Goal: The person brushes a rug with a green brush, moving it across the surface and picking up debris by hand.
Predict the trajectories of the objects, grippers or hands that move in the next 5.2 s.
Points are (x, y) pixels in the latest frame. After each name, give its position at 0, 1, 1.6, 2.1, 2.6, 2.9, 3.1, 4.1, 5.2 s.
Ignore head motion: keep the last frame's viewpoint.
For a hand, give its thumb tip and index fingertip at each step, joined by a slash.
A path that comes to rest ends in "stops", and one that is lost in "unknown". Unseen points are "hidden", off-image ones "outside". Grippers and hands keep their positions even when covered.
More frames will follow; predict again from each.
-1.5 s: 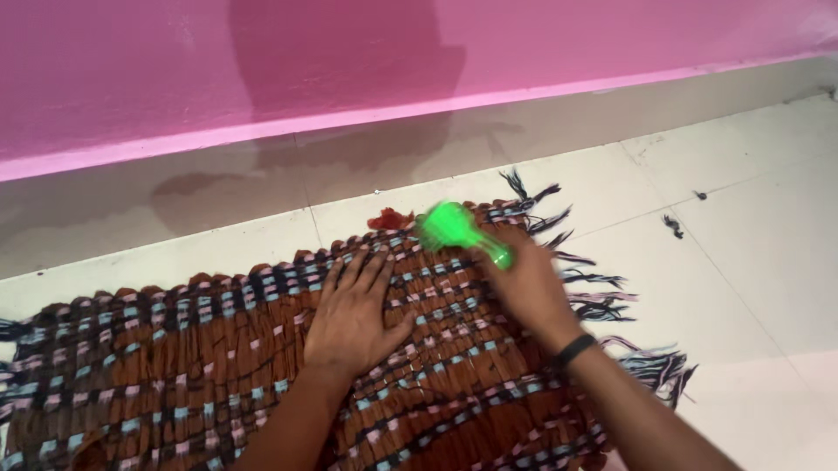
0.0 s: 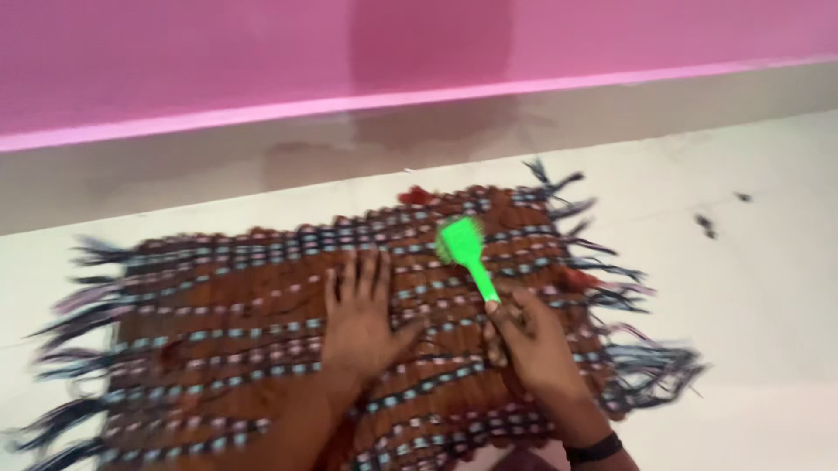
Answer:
green scrub brush: (471, 262) (552, 266) (451, 310) (396, 300) (375, 272) (497, 215) (419, 263) (454, 285) (567, 278)
left hand: (427, 319)/(379, 260) (399, 355)/(357, 302) (391, 355)/(350, 298) (394, 354)/(351, 302) (396, 356)/(353, 302) (392, 355)/(350, 300) (393, 357)/(352, 301) (397, 351)/(356, 296) (396, 354)/(354, 304)
right hand: (494, 313)/(489, 298) (583, 296)/(570, 301) (524, 332)/(521, 331) (461, 339)/(451, 333) (432, 306)/(430, 295) (533, 244)/(530, 247) (467, 289)/(468, 268) (511, 318)/(508, 302) (602, 318)/(592, 308)

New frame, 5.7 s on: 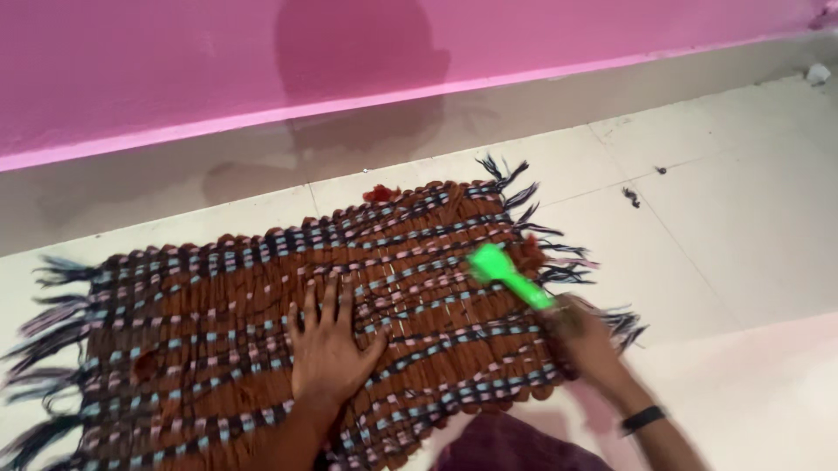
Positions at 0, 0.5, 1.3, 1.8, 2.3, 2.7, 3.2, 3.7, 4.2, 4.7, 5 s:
green scrub brush: (507, 273) (531, 304) (416, 333) (424, 356) (515, 324) (551, 343) (556, 357) (474, 343) (455, 345) (491, 345) (553, 303)
left hand: (386, 327)/(342, 283) (390, 370)/(352, 303) (409, 415)/(365, 339) (397, 419)/(365, 335) (385, 420)/(381, 340) (391, 414)/(378, 337) (389, 419)/(380, 349) (384, 419)/(377, 349) (387, 417)/(375, 346) (379, 412)/(367, 344) (336, 425)/(341, 352)
right hand: (552, 314)/(547, 304) (576, 331)/(568, 320) (491, 353)/(483, 347) (477, 377)/(475, 367) (565, 371)/(553, 356) (593, 363)/(586, 359) (608, 375)/(608, 375) (522, 356)/(520, 358) (508, 357)/(502, 360) (543, 367)/(536, 368) (567, 350)/(558, 336)

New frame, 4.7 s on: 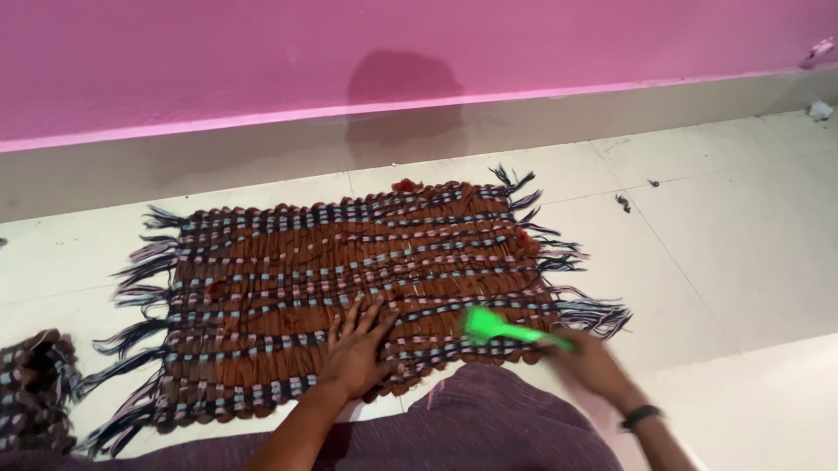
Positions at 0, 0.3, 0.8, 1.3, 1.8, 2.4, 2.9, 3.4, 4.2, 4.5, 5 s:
green scrub brush: (503, 328) (560, 291) (426, 247) (325, 247) (288, 225) (257, 226) (275, 231) (279, 217) (290, 247) (339, 205) (244, 271)
small dark bit of lint: hidden hidden hidden hidden hidden hidden hidden (81, 224) (99, 250) stops
left hand: (401, 369)/(394, 312) (365, 374)/(372, 317) (256, 313)/(265, 283) (241, 280)/(246, 266) (224, 280)/(226, 262) (289, 312)/(276, 293) (189, 235)/(193, 231) (88, 228)/(93, 214) (226, 290)/(218, 253) (224, 293)/(227, 252) (213, 301)/(201, 248)
right hand: (549, 349)/(543, 352) (571, 332)/(564, 321) (436, 288)/(447, 257) (343, 283)/(351, 268) (296, 261)/(300, 244) (274, 233)/(284, 223) (295, 250)/(288, 265) (304, 231)/(298, 254) (292, 279)/(304, 247) (340, 226)/(354, 231) (254, 282)/(268, 270)

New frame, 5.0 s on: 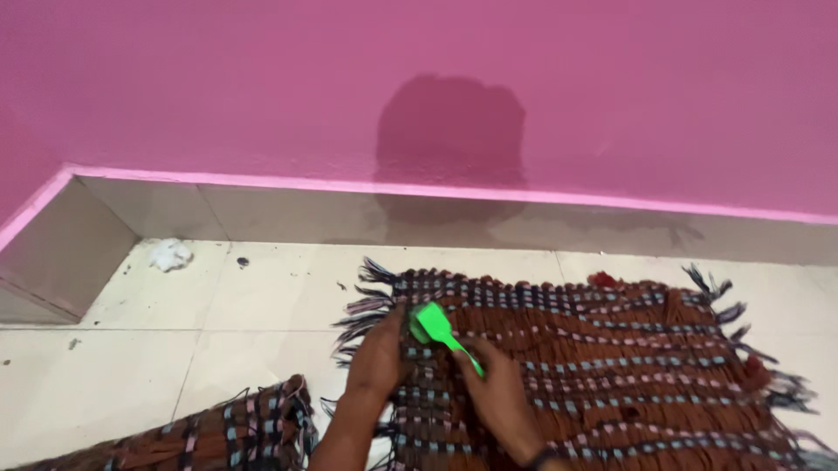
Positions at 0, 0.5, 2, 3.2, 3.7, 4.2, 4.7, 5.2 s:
green scrub brush: (443, 334) (507, 298) (543, 396) (597, 320) (605, 347) (614, 408) (573, 425) (567, 418)
left hand: (403, 358)/(399, 299) (400, 355)/(404, 314) (507, 320)/(524, 273) (530, 321)/(540, 284) (545, 337)/(551, 291) (526, 327)/(532, 280) (501, 368)/(507, 285) (504, 368)/(498, 292)
right hand: (457, 351)/(463, 337) (532, 326)/(536, 313) (567, 431)/(570, 393) (617, 358)/(614, 333) (625, 391)/(623, 368) (627, 442)/(632, 412) (586, 446)/(585, 408) (582, 441)/(581, 407)

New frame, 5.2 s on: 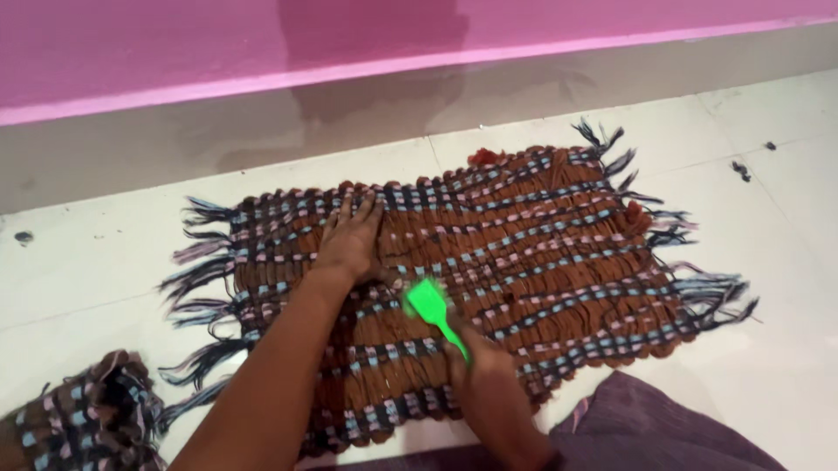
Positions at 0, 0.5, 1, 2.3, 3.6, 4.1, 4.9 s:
green scrub brush: (436, 314) (451, 323) (448, 296) (483, 360) (502, 232) (513, 295) (510, 244)
left hand: (393, 277)/(378, 199) (402, 304)/(387, 214) (418, 312)/(388, 237) (401, 341)/(406, 242) (416, 340)/(431, 244) (419, 313)/(439, 242) (420, 347)/(451, 250)
right hand: (451, 333)/(451, 300) (460, 353)/(460, 322) (461, 327)/(467, 299) (505, 393)/(505, 356) (512, 250)/(519, 231) (537, 328)/(538, 303) (525, 266)/(525, 248)

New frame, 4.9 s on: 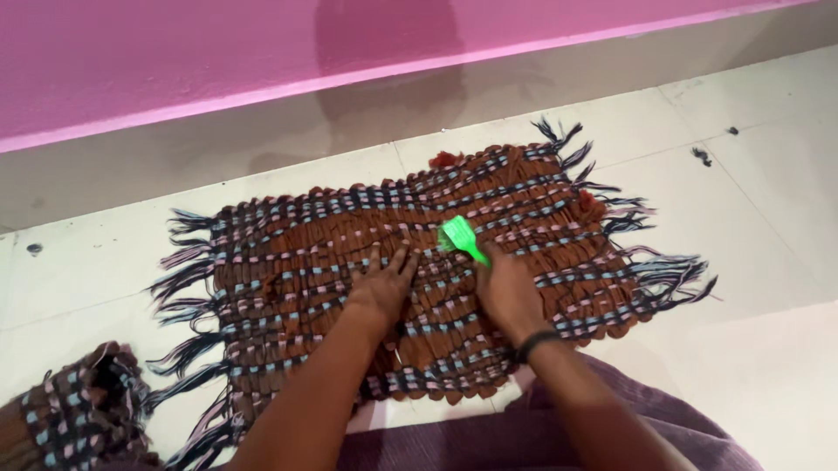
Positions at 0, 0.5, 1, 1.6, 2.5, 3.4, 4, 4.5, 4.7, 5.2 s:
green scrub brush: (465, 241) (479, 291) (464, 265) (439, 309) (497, 393) (468, 299) (502, 311) (445, 338) (391, 296) (382, 321)
left hand: (389, 344)/(414, 251) (379, 318)/(401, 248) (392, 361)/(373, 271) (390, 362)/(368, 279) (363, 363)/(384, 298) (405, 337)/(421, 273) (398, 317)/(423, 265) (352, 364)/(355, 301) (335, 388)/(331, 328) (326, 351)/(332, 304)
right hand: (480, 260)/(480, 243) (494, 321)/(502, 299) (472, 292)/(478, 275) (459, 337)/(457, 307) (525, 414)/(512, 381) (497, 318)/(488, 300) (529, 332)/(520, 308) (475, 362)/(468, 328) (415, 329)/(408, 296) (409, 353)/(406, 317)

